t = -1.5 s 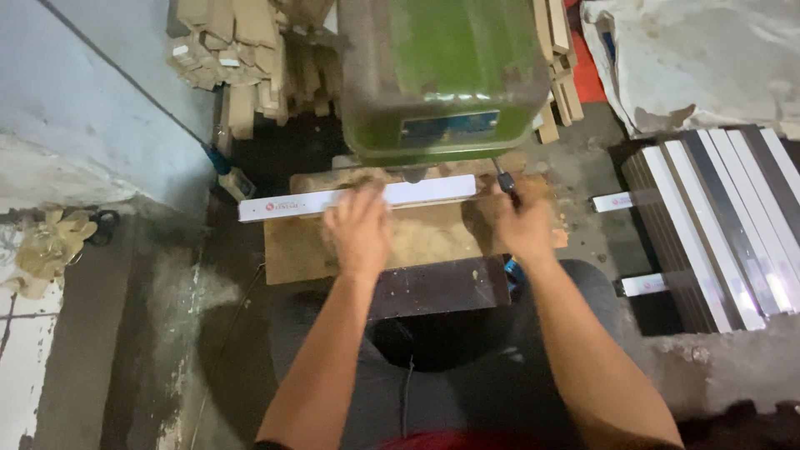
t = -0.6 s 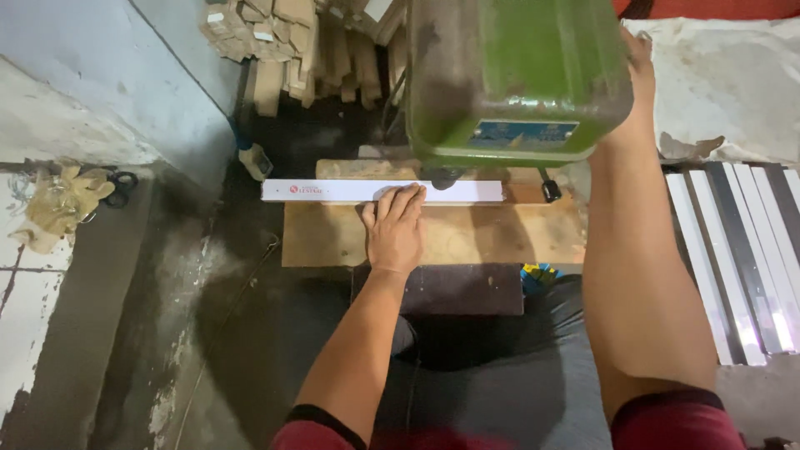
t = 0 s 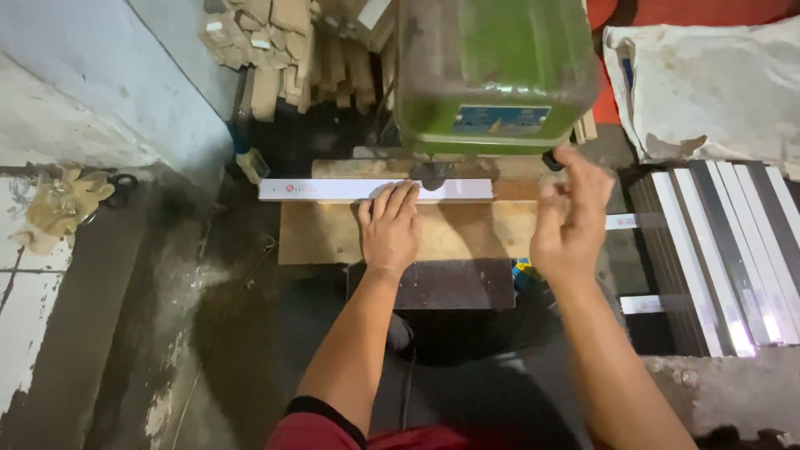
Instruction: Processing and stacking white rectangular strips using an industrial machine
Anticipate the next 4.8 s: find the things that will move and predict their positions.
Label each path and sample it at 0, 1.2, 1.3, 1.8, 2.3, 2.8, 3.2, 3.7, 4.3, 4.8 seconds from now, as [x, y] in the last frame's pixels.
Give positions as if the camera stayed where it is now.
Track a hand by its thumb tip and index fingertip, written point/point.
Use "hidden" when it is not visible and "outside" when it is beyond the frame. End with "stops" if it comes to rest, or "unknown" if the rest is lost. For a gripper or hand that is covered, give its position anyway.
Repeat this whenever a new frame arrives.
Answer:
white strip with red logo: [375, 189] [380, 187] [380, 186] [379, 187] [360, 187] [338, 186] [331, 188] stops
drill press feed handle with black knobs: [552, 160] [512, 171] [516, 178] [523, 172] [528, 182] [528, 182] [528, 182] [515, 179] [536, 179] [562, 153]
left hand: [412, 209]/[417, 185] [413, 211]/[421, 184] [411, 212]/[421, 185] [411, 207]/[418, 187] [269, 182]/[235, 170] [255, 182]/[221, 172] [421, 199]/[415, 178] [422, 197]/[420, 183] [421, 199]/[420, 185] [421, 198]/[413, 181]
right hand: [552, 184]/[564, 146] [587, 96]/[592, 82] [589, 78]/[585, 74] [533, 168]/[528, 174] [476, 198]/[475, 199] [448, 194]/[447, 192] [494, 199]/[499, 204] [520, 178]/[513, 201] [541, 52]/[543, 25] [564, 177]/[568, 143]

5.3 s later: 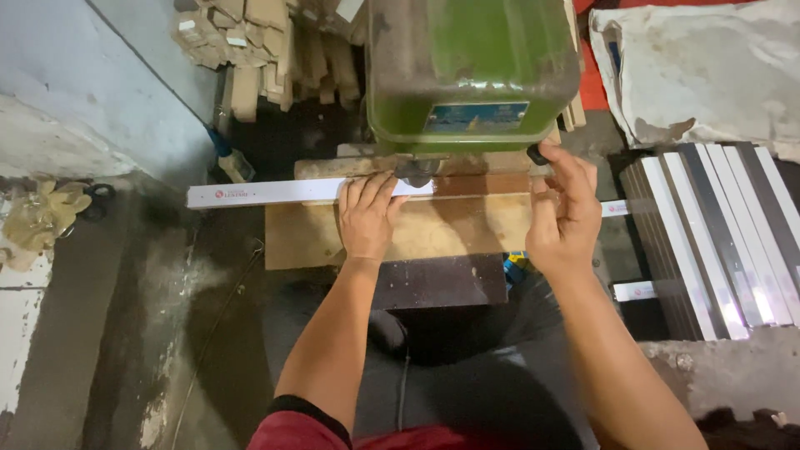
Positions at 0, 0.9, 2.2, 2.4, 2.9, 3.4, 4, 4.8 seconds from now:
white strip with red logo: [311, 190] [315, 192] [373, 203] [451, 199] [490, 187] [487, 184] stops
drill press feed handle with black knobs: [538, 154] [503, 178] [517, 179] [517, 179] [517, 179] [517, 179] [505, 177] [521, 180]
left hand: [408, 197]/[397, 179] [408, 197]/[400, 183] [278, 207]/[248, 195] [357, 210]/[339, 195] [401, 190]/[396, 177] stops
right hand: [543, 191]/[542, 151] [565, 68]/[563, 58] [494, 205]/[492, 200] [574, 190]/[572, 194] [606, 181]/[603, 187] [601, 175]/[597, 173] [503, 177]/[509, 174] [557, 189]/[538, 182]

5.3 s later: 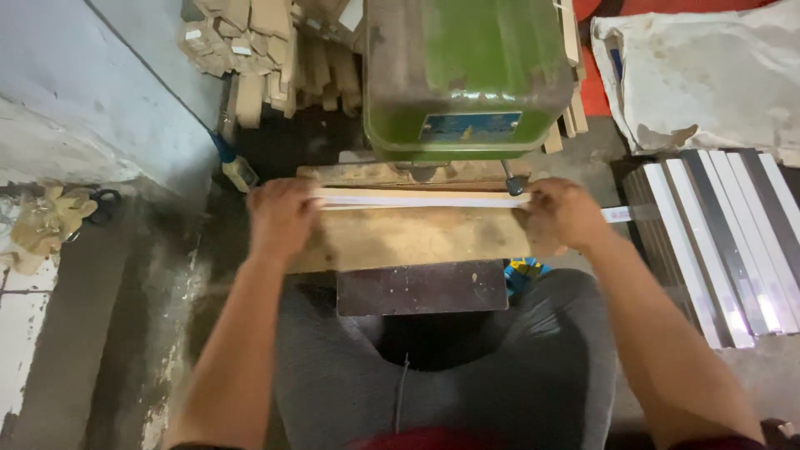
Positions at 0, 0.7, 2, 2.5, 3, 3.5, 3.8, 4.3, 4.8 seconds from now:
white strip with red logo: [415, 199] [337, 187] [341, 188] [339, 187] [340, 191] [401, 252] [728, 421] outside outside
left hand: [323, 194]/[309, 192] [407, 198]/[402, 173] [410, 190]/[405, 176] [409, 190]/[405, 177] [364, 193]/[359, 183] [455, 287]/[452, 278] [659, 401]/[687, 390] outside outside
right hand: [533, 209]/[531, 196] [446, 195]/[450, 181] [505, 168]/[514, 179] [522, 170]/[512, 176] [521, 238]/[508, 226] [529, 331]/[538, 310] outside outside outside

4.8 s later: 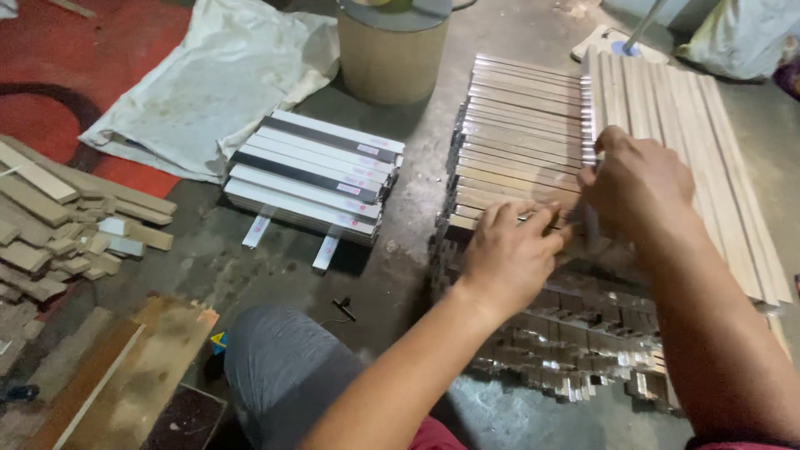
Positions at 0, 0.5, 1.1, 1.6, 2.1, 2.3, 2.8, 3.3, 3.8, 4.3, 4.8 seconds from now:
white strip with red logo: [592, 156] [569, 137] hidden hidden hidden hidden hidden hidden hidden hidden hidden
white strip with red logo: [301, 209] [301, 209] [301, 209] [297, 206] [296, 205] [297, 206] [295, 208] [275, 225] [209, 336] [66, 436] outside
left hand: [557, 254]/[571, 233] [505, 228]/[525, 206] [301, 252]/[302, 245] [314, 251]/[314, 247] [321, 247]/[317, 244] [323, 251]/[319, 249] [323, 253]/[320, 253] [300, 249]/[305, 258] [166, 417]/[179, 396] outside outside
right hand: [584, 171]/[607, 160] [559, 187]/[567, 186] [362, 237]/[376, 240] [361, 227]/[375, 231] [362, 228]/[376, 235] [366, 229]/[378, 236] [367, 232]/[371, 240] [321, 271]/[326, 268] [239, 236]/[259, 220] [137, 324]/[154, 304] [126, 326]/[130, 327]

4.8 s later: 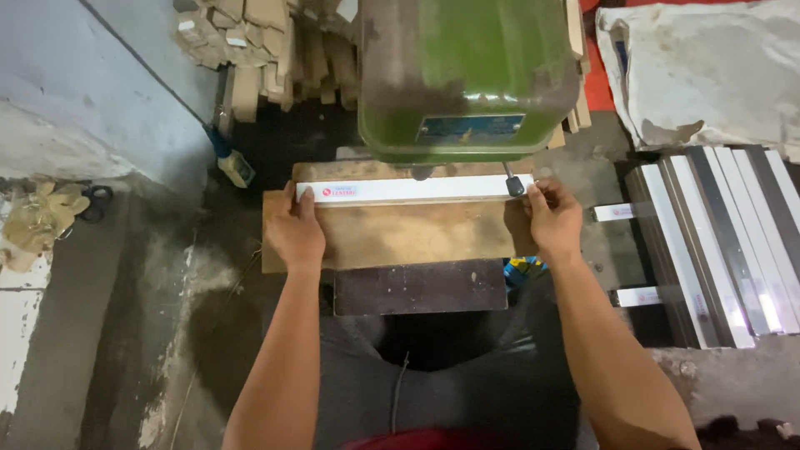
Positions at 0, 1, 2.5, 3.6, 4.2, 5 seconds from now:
drill press feed handle with black knobs: [514, 185] [514, 185] [542, 158] [534, 162] [509, 190] [518, 179]
left hand: [308, 194]/[293, 186] [360, 195]/[351, 182] [397, 200]/[395, 186] [396, 201]/[394, 187] [395, 200]/[394, 190] [304, 196]/[291, 201]
right hand: [533, 188]/[532, 191] [555, 183]/[552, 178] [547, 179]/[548, 146] [540, 175]/[536, 159] [575, 40]/[575, 56] [531, 187]/[532, 186]

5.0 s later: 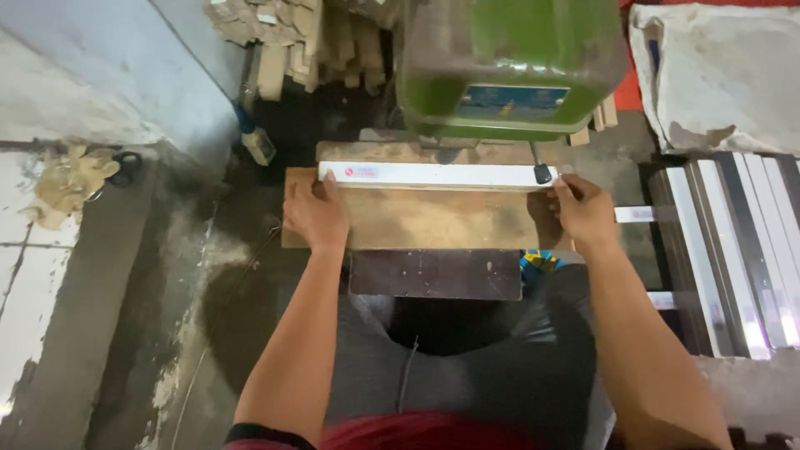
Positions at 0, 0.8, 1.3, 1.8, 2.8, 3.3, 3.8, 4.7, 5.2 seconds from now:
white strip with red logo: [438, 175] [492, 176] stops
drill press feed handle with black knobs: [541, 172] [541, 172] [541, 172] [529, 175] [511, 151] [568, 152] [568, 152] [556, 164] [534, 176]
left hand: [328, 176]/[314, 180] [375, 176]/[375, 177] [376, 174]/[372, 174] [427, 188]/[424, 175] [426, 188]/[423, 173] [427, 185]/[415, 169] [426, 187]/[419, 171] [423, 188]/[422, 177] [384, 177]/[371, 171]
right hand: [553, 183]/[555, 182] [610, 187]/[603, 192] [613, 184]/[613, 183] [535, 170]/[527, 173] [596, 135]/[597, 92] [565, 181]/[573, 148] [566, 181]/[573, 148] [575, 72]/[573, 52] [608, 177]/[612, 168]

